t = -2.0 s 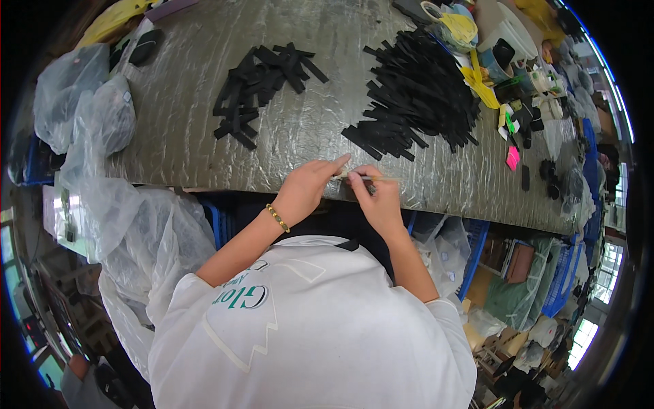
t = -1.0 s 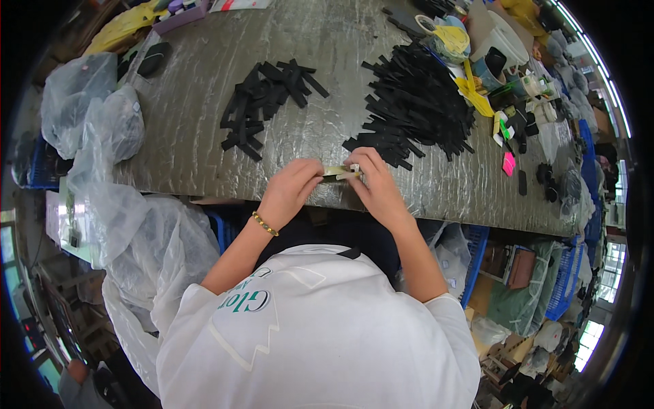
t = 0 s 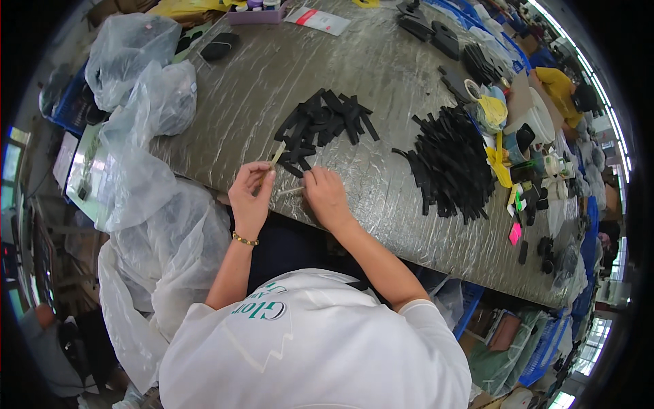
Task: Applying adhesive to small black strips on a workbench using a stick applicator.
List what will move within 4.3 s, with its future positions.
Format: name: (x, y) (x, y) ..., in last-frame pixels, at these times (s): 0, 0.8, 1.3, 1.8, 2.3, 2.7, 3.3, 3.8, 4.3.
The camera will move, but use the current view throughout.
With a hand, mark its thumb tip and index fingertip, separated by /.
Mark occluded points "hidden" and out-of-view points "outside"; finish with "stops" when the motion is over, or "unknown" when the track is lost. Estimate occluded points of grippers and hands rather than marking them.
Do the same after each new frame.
pale yellow flat template strip: (277, 155) (343, 203) (357, 214) (364, 216) (367, 217) (367, 218) (357, 214) (362, 216) (341, 190)
thin stick applicator: (294, 191) (363, 227) (373, 223) (376, 231) (401, 224) (394, 224) (383, 223) (372, 224) (364, 231)
small black strip: (305, 166) (344, 209) (369, 215) hidden hidden hidden hidden hidden (348, 212)
left hand: (272, 175)/(268, 169) (326, 206)/(332, 198) (343, 224)/(352, 217) (347, 226)/(361, 220) (350, 226)/(363, 221) (350, 227)/(364, 220) (346, 220)/(368, 196) (347, 219)/(366, 200) (329, 200)/(330, 191)
right hand: (309, 189)/(310, 182) (361, 221)/(363, 210) (367, 226)/(374, 216) (370, 226)/(374, 220) (390, 216)/(383, 220) (379, 218)/(378, 219) (365, 218)/(364, 217) (375, 221)/(376, 212) (362, 221)/(366, 207)

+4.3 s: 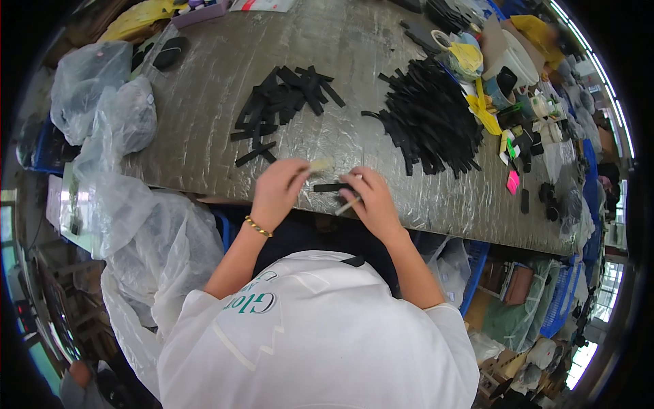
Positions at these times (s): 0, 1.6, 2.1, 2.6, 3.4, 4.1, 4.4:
pale yellow flat template strip: (317, 166) (320, 161) (339, 174) (346, 184) stops
thin stick applicator: (349, 204) (364, 195) (359, 190) (363, 202) (384, 181) (382, 186) (379, 189)
small black strip: hidden (334, 175) (347, 177) (355, 184) hidden hidden hidden
left hand: (306, 178)/(306, 170) (314, 170)/(314, 160) (330, 185)/(333, 177) (332, 195)/(341, 187) (334, 197)/(348, 187) (333, 197)/(349, 187) (331, 194)/(349, 176)
right hand: (346, 194)/(347, 178) (355, 191)/(355, 172) (353, 185)/(358, 172) (356, 191)/(361, 187) (390, 172)/(371, 180) (366, 182)/(365, 185) (360, 187)/(359, 188)

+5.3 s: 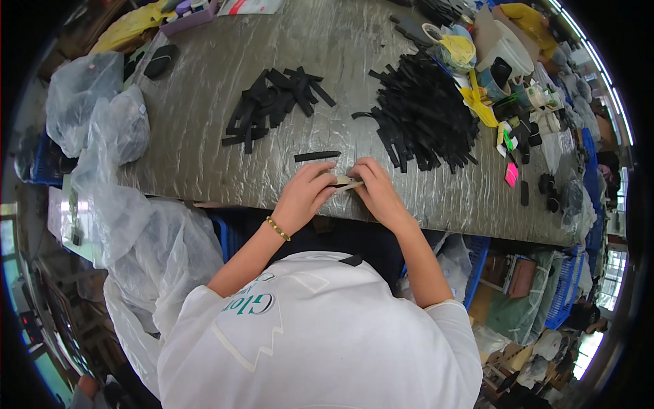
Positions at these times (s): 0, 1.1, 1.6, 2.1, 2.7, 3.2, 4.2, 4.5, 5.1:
pale yellow flat template strip: (341, 180) (340, 177) (343, 176) (341, 176) (335, 176) (331, 176) (277, 151) (310, 166) (343, 175)
thin stick applicator: (352, 185) (356, 183) (380, 175) (373, 176) (359, 177) (344, 176) (317, 118) (349, 186) (357, 182)
small black strip: (318, 155) (347, 176) hidden hidden hidden hidden hidden hidden hidden
small black strip: hidden hidden hidden hidden hidden (322, 94) (314, 103) (326, 171) (356, 173)
left hand: (329, 188)/(335, 178) (326, 188)/(335, 180) (327, 190)/(341, 179) (328, 190)/(342, 179) (322, 182)/(339, 153) (323, 181)/(335, 162) (273, 161)/(269, 154) (299, 175)/(297, 166) (328, 184)/(335, 178)
right hand: (354, 187)/(352, 176) (349, 184)/(354, 177) (364, 171)/(359, 176) (356, 174)/(356, 175) (340, 177)/(339, 176) (349, 181)/(346, 169) (328, 116)/(329, 108) (346, 181)/(343, 169) (350, 186)/(357, 175)

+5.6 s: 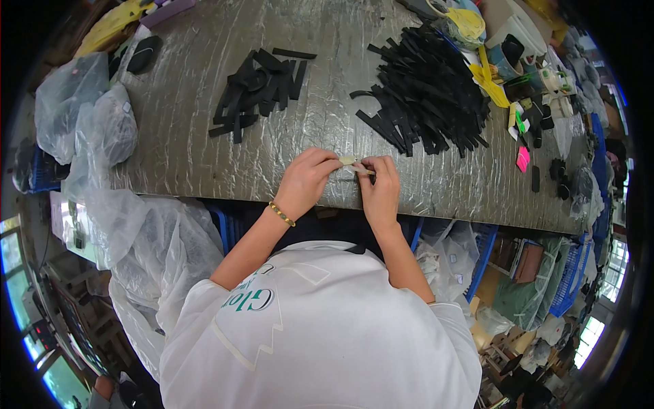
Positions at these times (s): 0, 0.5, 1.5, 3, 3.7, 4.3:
pale yellow flat template strip: (345, 162) (347, 160) (346, 160) (265, 142) (268, 142) (310, 175)
thin stick applicator: (364, 171) (393, 159) (382, 162) (370, 144) (349, 155) (379, 173)
left hand: (328, 173)/(338, 165) (329, 176)/(346, 166) (330, 174)/(347, 165) (262, 154)/(257, 147) (266, 155)/(261, 149) (298, 152)/(292, 146)
right hand: (357, 170)/(365, 164) (379, 152)/(372, 158) (363, 161)/(366, 163) (365, 143)/(370, 133) (351, 143)/(334, 125) (374, 169)/(376, 162)

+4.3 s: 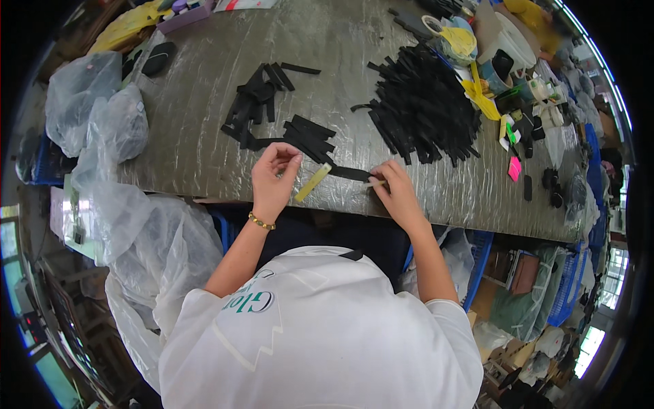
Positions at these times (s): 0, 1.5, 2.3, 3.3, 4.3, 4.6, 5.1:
pale yellow flat template strip: (313, 182) (362, 185) (368, 183) (363, 183) (355, 170) (292, 150) (310, 162)
thin stick applicator: (377, 183) (379, 196) (416, 185) (394, 188) (373, 187) (389, 177) (369, 203)
small black strip: (350, 174) (377, 184) hidden hidden (353, 182) (387, 152) hidden
small black strip: hidden hidden hidden (320, 154) (320, 154) (320, 154) (343, 175)
left hand: (303, 159)/(297, 154) (345, 196)/(356, 187) (350, 195)/(367, 187) (357, 189)/(369, 164) (339, 179)/(342, 169) (284, 160)/(286, 153) (300, 174)/(301, 166)
right hand: (372, 179)/(374, 173) (372, 192)/(380, 187) (409, 176)/(399, 180) (374, 186)/(373, 186) (372, 183)/(373, 166) (387, 176)/(392, 164) (377, 190)/(370, 175)

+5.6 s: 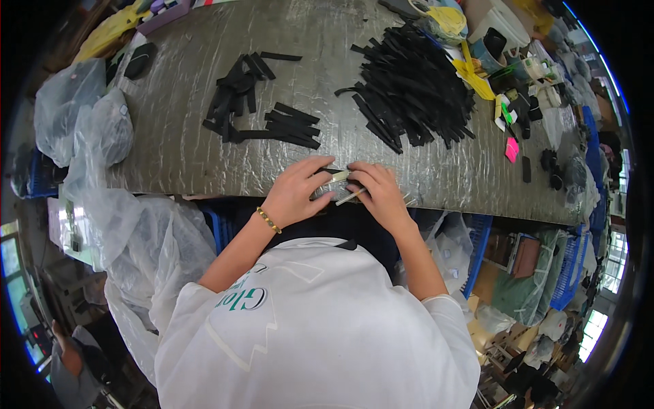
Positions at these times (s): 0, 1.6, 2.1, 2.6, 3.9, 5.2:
pale yellow flat template strip: (335, 178) (348, 173) (355, 172) hidden hidden (334, 171)
thin stick applicator: (353, 195) (384, 173) (386, 175) (371, 177) (330, 154) (352, 185)
small black strip: hidden (299, 142) (299, 142) (299, 142) (303, 140) (344, 169)
left hand: (326, 189)/(332, 178) (333, 186)/(353, 177) (335, 183)/(354, 167) (337, 179)/(351, 150) unknown
right hand: (352, 190)/(352, 177) (365, 171)/(366, 171) (366, 173)/(365, 176) (353, 174)/(352, 175) (324, 150)/(329, 139) (346, 180)/(351, 174)

